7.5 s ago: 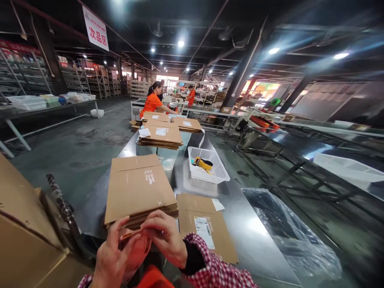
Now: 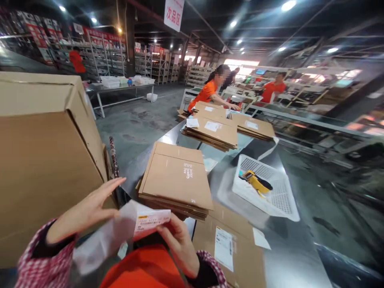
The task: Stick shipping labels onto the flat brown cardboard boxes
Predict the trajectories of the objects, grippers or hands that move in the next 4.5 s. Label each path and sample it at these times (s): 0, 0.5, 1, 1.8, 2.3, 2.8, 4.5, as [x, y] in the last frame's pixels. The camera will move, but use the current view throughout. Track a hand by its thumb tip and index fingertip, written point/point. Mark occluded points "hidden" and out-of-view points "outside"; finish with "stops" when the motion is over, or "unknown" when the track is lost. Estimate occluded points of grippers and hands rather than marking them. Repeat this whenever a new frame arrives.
strip of white shipping labels: [123, 230] [156, 219] [154, 216] [157, 215] [154, 212] [154, 208] [157, 211]
flat brown box with small white print: [177, 176] [177, 176] [177, 176] [177, 176] [174, 175] hidden [224, 231]
white shipping label: hidden hidden hidden [177, 176] [180, 179] hidden [228, 246]
left hand: [124, 206]/[127, 178] [155, 217]/[157, 211] [153, 211]/[156, 220] [154, 207]/[160, 203] [150, 208]/[160, 204] [149, 203]/[158, 200] [150, 212]/[159, 212]
right hand: [157, 226]/[151, 222] [163, 220]/[162, 215] [182, 206]/[177, 201] [172, 173]/[180, 160] [208, 183]/[210, 186] unknown

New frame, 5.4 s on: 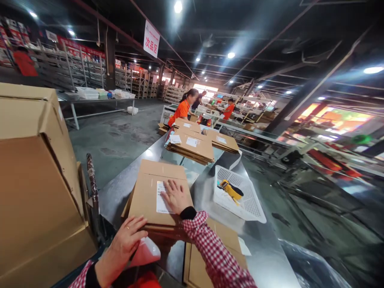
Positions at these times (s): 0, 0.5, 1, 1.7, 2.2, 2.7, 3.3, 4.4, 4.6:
strip of white shipping labels: [146, 252] [146, 263] [149, 256] [153, 254] [150, 246] [144, 248] [156, 265] [138, 264] [148, 257]
flat brown box with small white print: [161, 194] [168, 201] [226, 253] [216, 254] [216, 254] [216, 254] [216, 254] [216, 254] hidden
flat brown box with small white print: hidden hidden [162, 200] [162, 200] [162, 200] [162, 200] [162, 200] [238, 233] [236, 237]
white shipping label: [164, 197] [173, 201] [227, 255] [218, 263] [218, 263] [218, 263] [218, 263] [218, 263] hidden
white shipping label: hidden hidden hidden hidden hidden hidden [166, 201] [249, 243] [246, 246]
left hand: [138, 238]/[147, 236] [137, 242]/[146, 241] [134, 240]/[151, 236] [154, 263]/[153, 248] [148, 250]/[148, 229] [145, 243]/[142, 219] [141, 242]/[145, 240] [127, 248]/[140, 241] [134, 244]/[148, 238]
right hand: [164, 194]/[165, 184] [196, 204]/[197, 206] [256, 258]/[259, 257] [154, 256]/[154, 256] [159, 245]/[158, 249] [167, 235]/[160, 230] [164, 198]/[169, 185] [275, 261]/[271, 258] unknown

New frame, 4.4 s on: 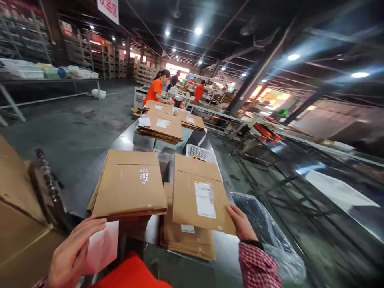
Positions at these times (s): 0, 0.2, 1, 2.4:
strip of white shipping labels: [102, 248] [107, 240] [113, 239] [103, 245]
flat brown box with small white print: [200, 194] [197, 197] [178, 218] [178, 218]
white shipping label: [205, 200] [202, 202] [175, 222] [175, 222]
left hand: [89, 238]/[103, 227] [90, 233]/[107, 222] [112, 251]/[112, 229] [105, 227]/[113, 221]

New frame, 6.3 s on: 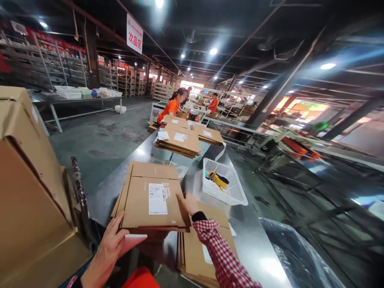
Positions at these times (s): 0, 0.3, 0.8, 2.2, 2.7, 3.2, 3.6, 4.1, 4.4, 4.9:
strip of white shipping labels: [133, 242] [136, 241] [138, 242] [131, 244] [129, 260] [123, 257] [114, 259] [122, 260] [136, 246] [135, 245]
flat brown box with small white print: [155, 196] [166, 200] [184, 198] [204, 240] [204, 240] [204, 240] [204, 240] hidden hidden hidden
flat brown box with small white print: hidden [137, 194] [137, 194] [137, 194] [137, 194] [137, 194] [144, 192] [221, 233] [202, 251] [202, 251]
white shipping label: [158, 198] [171, 205] [187, 204] [204, 242] [204, 242] [204, 242] [204, 242] hidden hidden hidden
white shipping label: hidden hidden hidden hidden [162, 187] [149, 195] [150, 195] [227, 238] [212, 253] [212, 253]
left hand: [123, 233]/[129, 232] [125, 237]/[130, 237] [129, 233]/[131, 235] [135, 240]/[133, 224] [121, 241]/[127, 239] [129, 231]/[134, 230] [117, 230]/[123, 226] [119, 234]/[131, 226] [128, 217]/[139, 209] [137, 248]/[137, 236]
right hand: [174, 192]/[178, 193] [189, 201]/[187, 204] [213, 205]/[211, 203] [142, 240]/[140, 242] [164, 181]/[168, 176] [143, 194]/[148, 178] [171, 191]/[174, 193] [246, 234]/[245, 233] [170, 271]/[161, 232] [140, 247]/[140, 241]

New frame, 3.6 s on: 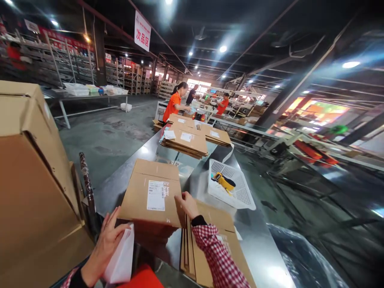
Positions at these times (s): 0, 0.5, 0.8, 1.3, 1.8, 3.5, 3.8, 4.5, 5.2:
strip of white shipping labels: [121, 256] [132, 259] [146, 247] [143, 245] [138, 252] [129, 254] [139, 254] [169, 243] [171, 261]
flat brown box with small white print: [152, 192] [230, 238] [218, 260] [218, 260] [218, 260] [218, 260] hidden hidden hidden
flat brown box with Sbeauty logo: hidden [155, 190] [155, 190] [155, 190] [155, 190] hidden hidden [223, 250] [223, 250]
white shipping label: [157, 195] [235, 244] [222, 259] [222, 259] [222, 259] [222, 259] hidden hidden hidden
left hand: [124, 228]/[130, 224] [129, 233]/[140, 226] [138, 217]/[148, 210] [145, 248]/[145, 236] [139, 233]/[141, 221] [132, 227]/[138, 225] [139, 226]/[146, 223] [173, 249]/[169, 232] [166, 255]/[162, 240]
right hand: [178, 192]/[180, 194] [256, 242]/[255, 240] [179, 275]/[169, 233] [148, 247]/[147, 241] [158, 231]/[152, 229] unknown

